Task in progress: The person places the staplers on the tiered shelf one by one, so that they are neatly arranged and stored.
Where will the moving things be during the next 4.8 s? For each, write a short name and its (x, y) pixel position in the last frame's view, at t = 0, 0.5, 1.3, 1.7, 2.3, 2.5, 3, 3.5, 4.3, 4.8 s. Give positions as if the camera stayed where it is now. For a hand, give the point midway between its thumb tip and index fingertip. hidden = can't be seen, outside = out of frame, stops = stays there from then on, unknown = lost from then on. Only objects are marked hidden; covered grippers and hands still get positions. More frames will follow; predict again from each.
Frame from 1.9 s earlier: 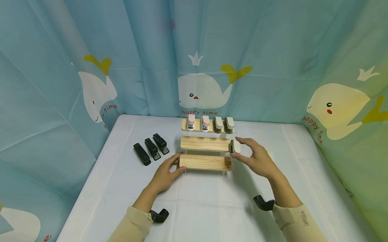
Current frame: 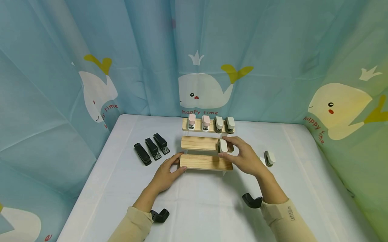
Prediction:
small cream stapler: (222, 146) (218, 146) (210, 145) (206, 144) (200, 143) (199, 143) (195, 141) stops
right hand: (228, 146) (224, 147) (216, 146) (211, 144) (206, 142) (204, 142) (200, 141) stops

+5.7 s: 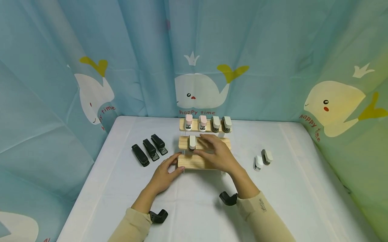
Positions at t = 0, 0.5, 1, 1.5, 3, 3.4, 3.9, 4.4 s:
small white stapler: (258, 163) (258, 163) (258, 163) (258, 163) (256, 161) (254, 162) (252, 162) (249, 161)
right hand: (205, 144) (219, 144) (242, 143) (257, 149) (262, 161) (260, 162) (257, 161) (255, 159)

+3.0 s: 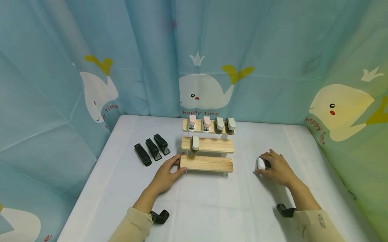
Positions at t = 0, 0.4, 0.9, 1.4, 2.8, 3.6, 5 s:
small white stapler: (260, 164) (258, 164) (256, 164) (253, 163) (239, 152) (225, 147) (212, 144)
right hand: (265, 164) (263, 164) (261, 163) (258, 161) (243, 151) (230, 146) (216, 144)

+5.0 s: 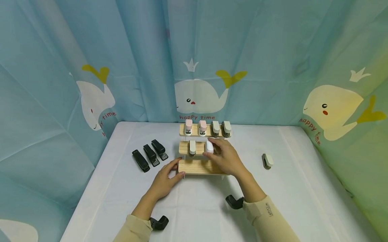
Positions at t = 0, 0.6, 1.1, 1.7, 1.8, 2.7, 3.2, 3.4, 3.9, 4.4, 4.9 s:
right hand: (213, 146) (213, 146) (213, 146) (215, 147) (216, 147) (234, 149) (248, 151) (254, 152) (266, 153) (272, 155) (273, 157)

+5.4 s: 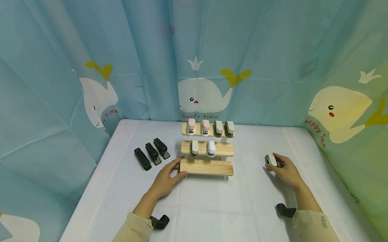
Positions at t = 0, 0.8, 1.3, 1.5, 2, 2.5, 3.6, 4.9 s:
small cream stapler: (270, 161) (270, 161) (270, 161) (271, 160) (270, 160) (270, 160) (259, 156) (244, 150)
right hand: (277, 159) (275, 161) (275, 161) (275, 161) (276, 161) (275, 160) (264, 156) (249, 151)

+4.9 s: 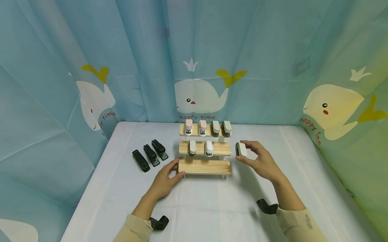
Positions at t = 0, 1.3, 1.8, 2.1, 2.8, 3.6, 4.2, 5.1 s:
small cream stapler: (241, 149) (225, 148) (223, 148) stops
right hand: (246, 150) (230, 148) (228, 148) (228, 147) (228, 147) (230, 147) (237, 149) (236, 160)

